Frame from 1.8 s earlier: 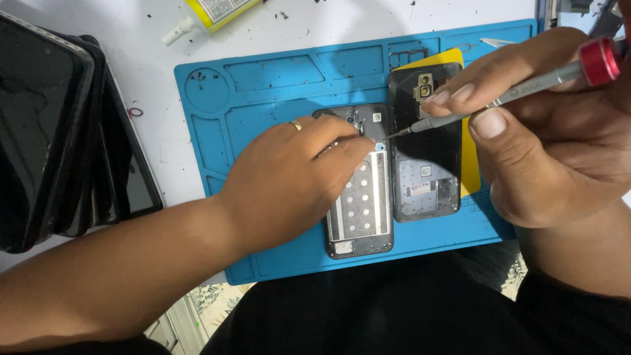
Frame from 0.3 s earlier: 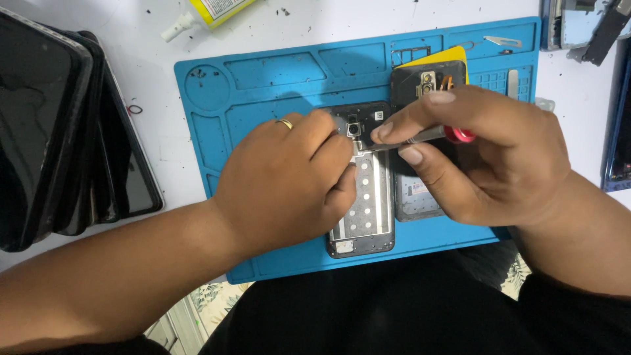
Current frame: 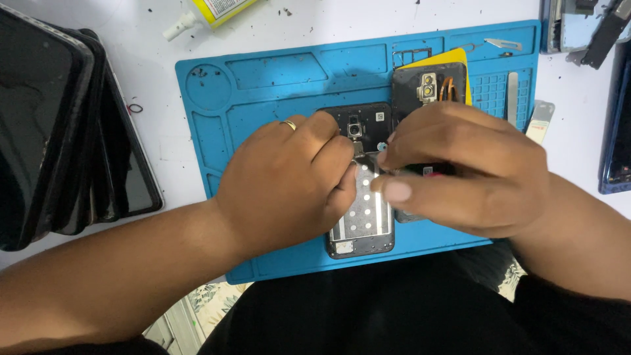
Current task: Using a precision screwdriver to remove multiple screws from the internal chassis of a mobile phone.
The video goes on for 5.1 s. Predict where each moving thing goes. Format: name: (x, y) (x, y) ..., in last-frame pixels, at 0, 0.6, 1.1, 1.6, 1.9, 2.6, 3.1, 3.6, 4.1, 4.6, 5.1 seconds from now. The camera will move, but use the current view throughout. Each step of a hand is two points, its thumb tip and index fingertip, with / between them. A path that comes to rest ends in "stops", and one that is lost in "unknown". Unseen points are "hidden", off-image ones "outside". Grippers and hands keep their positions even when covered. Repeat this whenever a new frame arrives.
gray precision screwdriver with red cap: (406, 169) (405, 169) (420, 155) (440, 137) (454, 132) (509, 65) (449, 72) (425, 91) (398, 115) (400, 103) (414, 97)
left hand: (350, 168)/(331, 166) (349, 167)/(329, 169) (354, 166)/(333, 168) (367, 166)/(338, 164) (359, 154)/(343, 152) (294, 83)/(301, 88) (306, 75)/(300, 60) (302, 76)/(320, 61) (307, 78)/(323, 63) (304, 73)/(319, 57) (320, 87)/(320, 51)
right hand: (387, 187)/(388, 188) (380, 179)/(381, 182) (430, 138)/(413, 144) (437, 146)/(482, 94) (441, 143)/(498, 74) (477, 80)/(464, 57) (437, 96)/outside (415, 101)/(448, 41) (368, 131)/(396, 92) (382, 110)/(398, 80) (410, 105)/(413, 63)

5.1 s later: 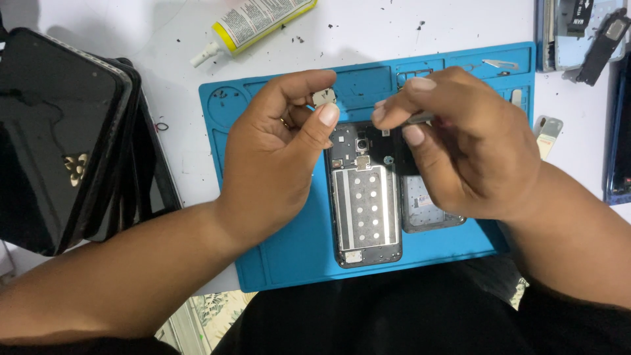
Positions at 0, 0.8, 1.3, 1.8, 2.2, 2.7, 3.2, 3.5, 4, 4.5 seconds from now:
gray precision screwdriver with red cap: (416, 119) (415, 135) (409, 127) (403, 119) (408, 121) (406, 139) (402, 140) (407, 130) (403, 139) (436, 119)
small rectangular metal magnet piece: (324, 97) (326, 100) (328, 100) (357, 127) (373, 120) (371, 126) (370, 124) (371, 118) (370, 121) (377, 118)
left hand: (331, 111)/(332, 79) (332, 111)/(333, 82) (333, 113)/(336, 83) (352, 138)/(357, 112) (354, 139)/(351, 117) (341, 128)/(343, 112) (340, 126)/(343, 111) (341, 127)/(343, 112) (341, 128)/(345, 112) (350, 137)/(351, 114)
right hand: (413, 126)/(414, 92) (389, 145)/(395, 149) (419, 125)/(409, 103) (371, 150)/(393, 80) (374, 125)/(382, 88) (379, 137)/(382, 136) (373, 135)/(375, 126) (380, 122)/(381, 117) (378, 135)/(377, 123) (386, 116)/(386, 118)

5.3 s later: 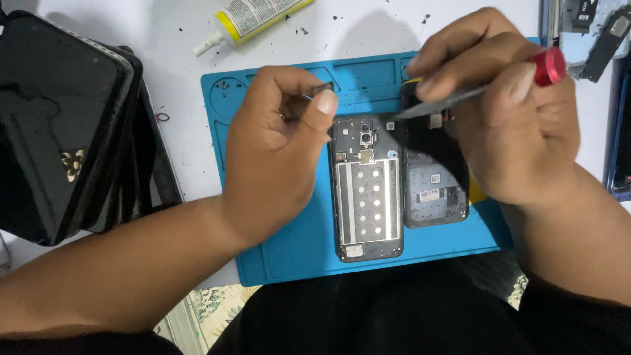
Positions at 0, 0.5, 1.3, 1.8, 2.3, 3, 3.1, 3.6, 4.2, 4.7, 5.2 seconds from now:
gray precision screwdriver with red cap: (475, 93) (416, 96) hidden hidden hidden hidden hidden (423, 99) (415, 118) (404, 122) (396, 125)
small rectangular metal magnet piece: (321, 90) (300, 76) (303, 75) (303, 75) (305, 77) (305, 76) (304, 76) (306, 77) (360, 120) (360, 124) (361, 116)
left hand: (327, 97)/(322, 94) (306, 83)/(302, 83) (308, 83)/(301, 83) (310, 82)/(303, 82) (312, 83)/(305, 84) (312, 83)/(304, 81) (311, 83)/(305, 81) (312, 84)/(307, 82) (357, 126)/(360, 117) (356, 129)/(364, 113) (336, 119)/(342, 96)
right hand: (519, 74)/(434, 91) (391, 111)/(454, 19) (375, 131)/(326, 121) (388, 110)/(347, 131) (388, 127)/(364, 99) (379, 127)/(363, 131) (396, 118)/(373, 109) (410, 113)/(443, 43) (373, 123)/(377, 117) (365, 131)/(375, 127) (373, 123)/(372, 126)

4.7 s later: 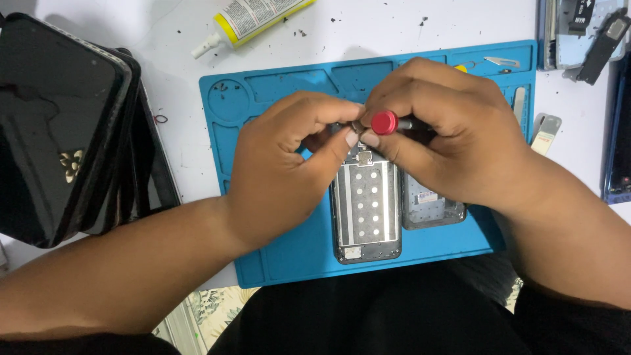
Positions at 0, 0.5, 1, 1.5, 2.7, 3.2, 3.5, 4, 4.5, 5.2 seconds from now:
gray precision screwdriver with red cap: (401, 124) (393, 127) (372, 140) (380, 121) (372, 137) (368, 131) (386, 121) (460, 82) (410, 114) (401, 126)
small rectangular metal magnet piece: (357, 126) (358, 118) (347, 127) (353, 109) (344, 127) (345, 113) (351, 114) (330, 96) (323, 91) (324, 92)
left hand: (353, 132)/(361, 115) (333, 121)/(339, 98) (327, 117)/(327, 92) (327, 118)/(328, 96) (328, 117)/(329, 97) (327, 118)/(328, 99) (332, 123)/(337, 97) (324, 103)/(331, 93) (319, 98)/(321, 90) (320, 99)/(324, 90)
right hand: (362, 133)/(372, 129) (370, 126)/(369, 128) (373, 131)/(355, 130) (373, 109)/(359, 111) (358, 135)/(350, 125) (363, 120)/(346, 114) (367, 112)/(357, 111) (432, 86)/(400, 74) (385, 132)/(452, 14) (375, 145)/(409, 70)

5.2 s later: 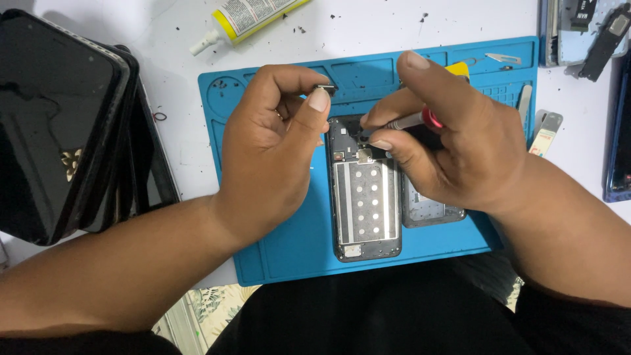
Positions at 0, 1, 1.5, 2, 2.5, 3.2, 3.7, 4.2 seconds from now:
gray precision screwdriver with red cap: (403, 123) hidden hidden (384, 161) (388, 158) (434, 121) (475, 88) (494, 73)
small rectangular metal magnet piece: (325, 89) (318, 84) (317, 83) (317, 82) (318, 82) (319, 82) (348, 102) (354, 108)
left hand: (321, 96)/(325, 87) (315, 88)/(315, 83) (314, 87)/(314, 81) (314, 89)/(316, 80) (315, 88)/(317, 81) (315, 90)/(317, 82) (340, 110)/(346, 99) (342, 113)/(352, 107)
right hand: (377, 143)/(411, 66) (392, 148)/(355, 129) (394, 159)/(343, 161) (375, 179)/(338, 174) (371, 182)/(346, 176) (414, 139)/(399, 114) (441, 104)/outside (481, 69)/(490, 55)

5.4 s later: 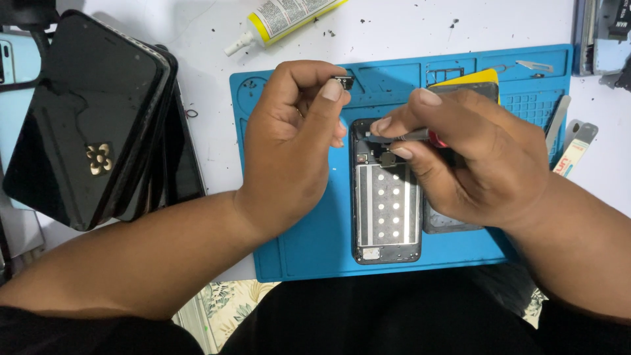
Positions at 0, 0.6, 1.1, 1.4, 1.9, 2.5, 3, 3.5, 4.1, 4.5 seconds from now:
gray precision screwdriver with red cap: (409, 135) (402, 141) (396, 145) (421, 136) (392, 160) (407, 156) (417, 145) (427, 133) (501, 87) (508, 83)
small rectangular metal magnet piece: (342, 82) (343, 83) (336, 82) (343, 91) (338, 87) (341, 89) (344, 89) (346, 89) (365, 100) (366, 102)
left hand: (335, 87)/(341, 80) (336, 87)/(341, 80) (326, 86)/(334, 77) (336, 94)/(343, 91) (328, 91)/(336, 85) (331, 93)/(341, 84) (333, 91)/(345, 86) (336, 92)/(347, 84) (354, 102)/(366, 99) (355, 104)/(366, 99)
right hand: (405, 139)/(420, 101) (369, 155)/(375, 138) (377, 157)/(359, 158) (383, 149)/(380, 145) (378, 163)/(357, 169) (381, 160)/(370, 154) (402, 151)/(390, 131) (418, 144)/(446, 76) (478, 84)/(586, 26) (483, 79)/(544, 42)

